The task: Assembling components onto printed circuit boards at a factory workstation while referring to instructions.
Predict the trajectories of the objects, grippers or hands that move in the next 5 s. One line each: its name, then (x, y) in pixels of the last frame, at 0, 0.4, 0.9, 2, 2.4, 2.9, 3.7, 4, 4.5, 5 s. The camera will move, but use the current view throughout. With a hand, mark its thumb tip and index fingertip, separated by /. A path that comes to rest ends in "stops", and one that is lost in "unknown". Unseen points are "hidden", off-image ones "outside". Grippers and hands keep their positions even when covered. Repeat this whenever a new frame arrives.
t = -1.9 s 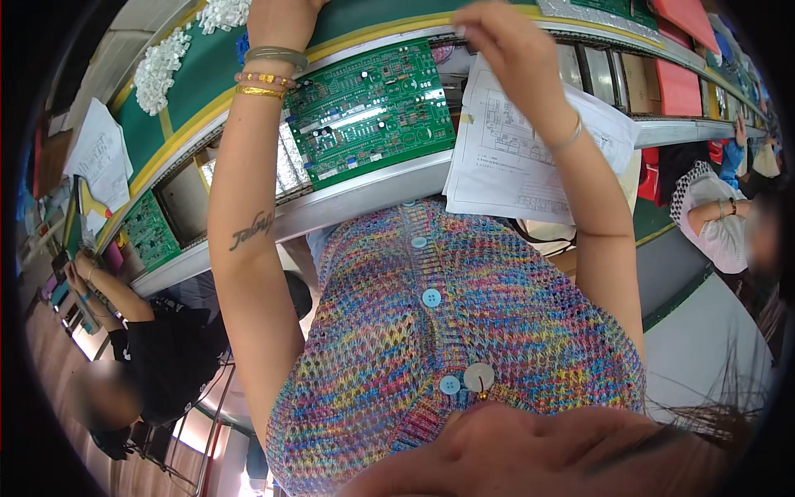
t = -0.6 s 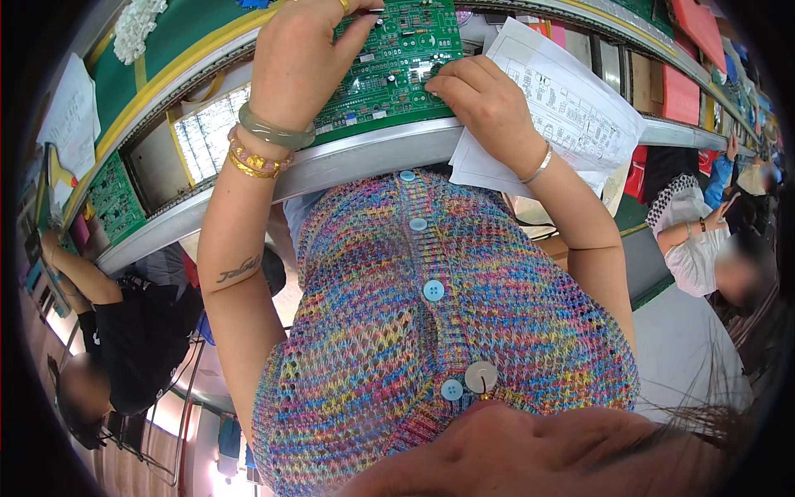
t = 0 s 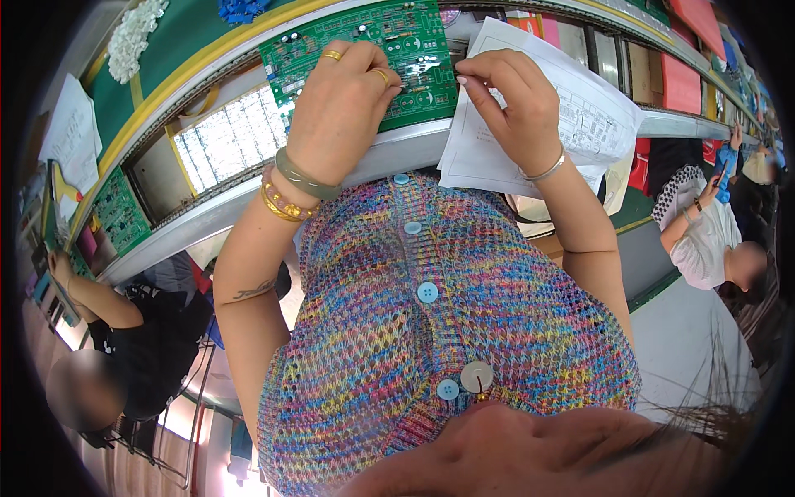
left hand: (395, 90)/(393, 86) (389, 92)/(390, 82) (395, 97)/(399, 87) (334, 115)/(318, 109) (335, 117)/(321, 107) (337, 118)/(323, 108) (357, 121)/(343, 105) (357, 121)/(344, 105) unknown
right hand: (464, 81)/(467, 70) (477, 84)/(478, 77) (503, 67)/(504, 58) (495, 24)/(495, 13) (475, 31)/(479, 20) (478, 32)/(483, 27) outside outside (516, 70)/(522, 62) (503, 82)/(511, 73)

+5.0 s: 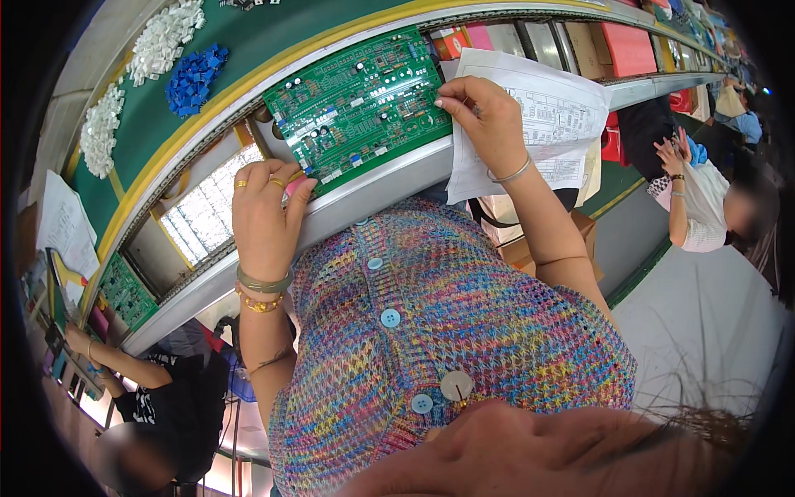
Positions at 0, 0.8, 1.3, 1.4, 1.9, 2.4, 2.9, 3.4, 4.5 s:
white printed instruction sheets: (529, 124) (529, 124) (524, 133) (519, 128) (523, 113) (669, 101) (683, 81) stops
green printed circuit board: (358, 109) (358, 109) (358, 109) (358, 109) (407, 86) (480, 74) (493, 56) stops
left hand: (312, 184)/(295, 168) (312, 185)/(296, 169) (308, 183)/(293, 169) (306, 185)/(291, 172) (328, 159)/(317, 140) (389, 123)/(380, 107) (352, 147)/(344, 133) (359, 172)/(352, 155) (118, 295)/(116, 296)
right hand: (439, 104)/(445, 93) (440, 100)/(442, 90) (593, 106)/(614, 99) (594, 127)/(621, 128) (562, 148)/(557, 144) (641, 127)/(645, 121) (507, 144)/(555, 120) (563, 132)/(533, 119) (453, 93)/(455, 65)

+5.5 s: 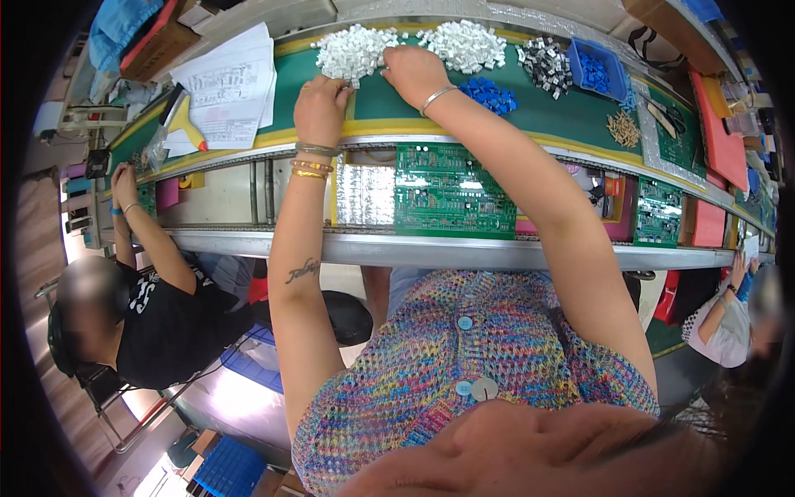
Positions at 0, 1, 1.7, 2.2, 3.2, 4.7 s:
small white plastic connector: hidden (462, 164) (465, 180) (460, 183) hidden hidden
small white plastic connector: hidden hidden hidden hidden (412, 85) (459, 224)
left hand: (351, 92)/(345, 89) (393, 170)/(395, 160) (354, 82)/(354, 77) (374, 126)/(376, 117) (434, 185)/(437, 177) (382, 120)/(384, 116)
right hand: (383, 75)/(392, 66) (466, 169)/(462, 156) (474, 182)/(476, 176) (471, 187)/(470, 184) (418, 86)/(425, 86) (468, 228)/(471, 225)

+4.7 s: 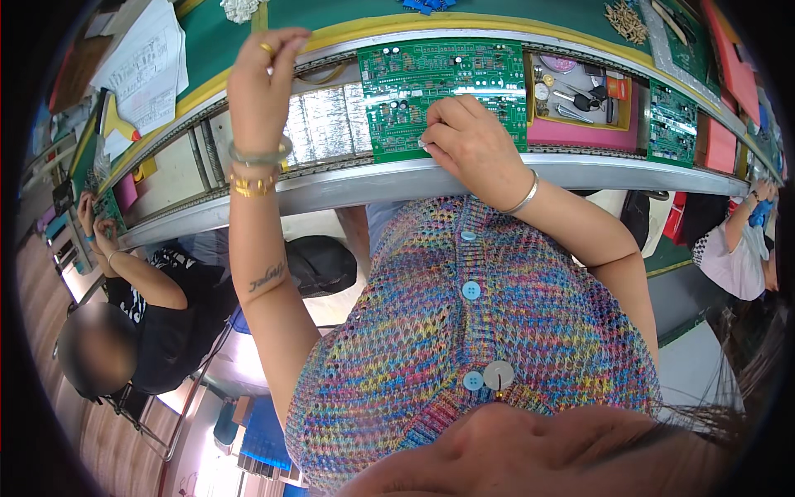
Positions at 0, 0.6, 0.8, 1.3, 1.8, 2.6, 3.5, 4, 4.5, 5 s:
small white plastic connector: hidden hidden hidden hidden hidden (359, 141) (361, 130) (363, 129) stops
left hand: (298, 42)/(302, 36) (394, 159)/(397, 148) (392, 156)/(393, 145) (294, 60)/(286, 51) (248, 18)/(243, 16) (351, 148)/(354, 136) (362, 139)/(358, 127) (361, 142)/(359, 127) unknown
right hand: (434, 147)/(437, 143) (453, 104)/(451, 90) (447, 104)/(446, 89) (459, 98)/(453, 86) (475, 89)/(470, 75) outside (496, 9)/(499, 3) unknown

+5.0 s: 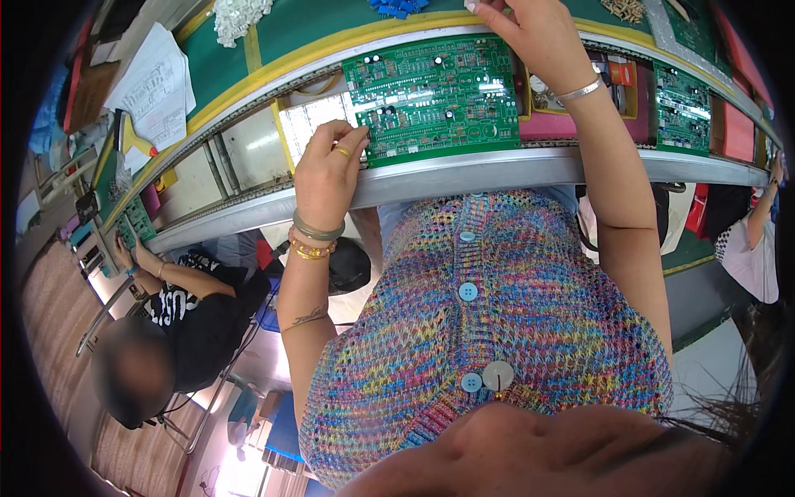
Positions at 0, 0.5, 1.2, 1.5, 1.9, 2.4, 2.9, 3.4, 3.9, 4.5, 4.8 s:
small white plastic connector: (471, 5) (491, 49) (460, 88) (456, 90) (458, 88) hidden hidden hidden hidden hidden hidden
small white plastic connector: hidden hidden (344, 26) (360, 73) (372, 97) (371, 105) (386, 109) (399, 99) hidden hidden hidden
small white plastic connector: hidden hidden hidden hidden hidden hidden hidden hidden (479, 87) (471, 136) (469, 136)
small white plastic connector: hidden hidden hidden hidden hidden hidden hidden hidden hidden (364, 97) (398, 156)
left hand: (364, 144)/(358, 122) (353, 5)/outside (339, 29)/(335, 22) (353, 83)/(354, 67) (367, 105)/(366, 90) (369, 115)/(366, 101) (378, 118)/(375, 107) (395, 108)/(393, 100) outside (356, 100)/(356, 85) (389, 161)/(389, 152)
right hand: (481, 7)/outside (501, 58)/(502, 45) (472, 94)/(472, 86) (467, 96)/(468, 89) (478, 99)/(470, 91) (461, 20)/(452, 8) outside outside (493, 96)/(491, 85) (486, 151)/(479, 141) (489, 145)/(479, 133)

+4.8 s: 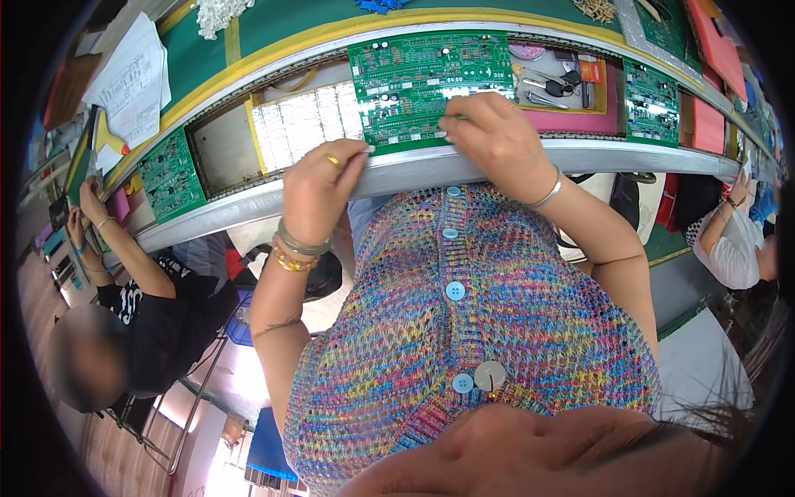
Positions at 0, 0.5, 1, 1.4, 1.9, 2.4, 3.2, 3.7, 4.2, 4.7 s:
left hand: (362, 155)/(361, 145) (376, 155)/(379, 143) (380, 151)/(366, 140) outside outside (418, 64)/(415, 57) (432, 78)/(430, 68) (458, 59)/(456, 53) stops
right hand: (462, 138)/(452, 126) (469, 115)/(466, 103) (584, 12)/(584, 4) outside (554, 8)/outside (496, 63)/(500, 53) (495, 72)/(487, 61) (561, 10)/(562, 5) stops

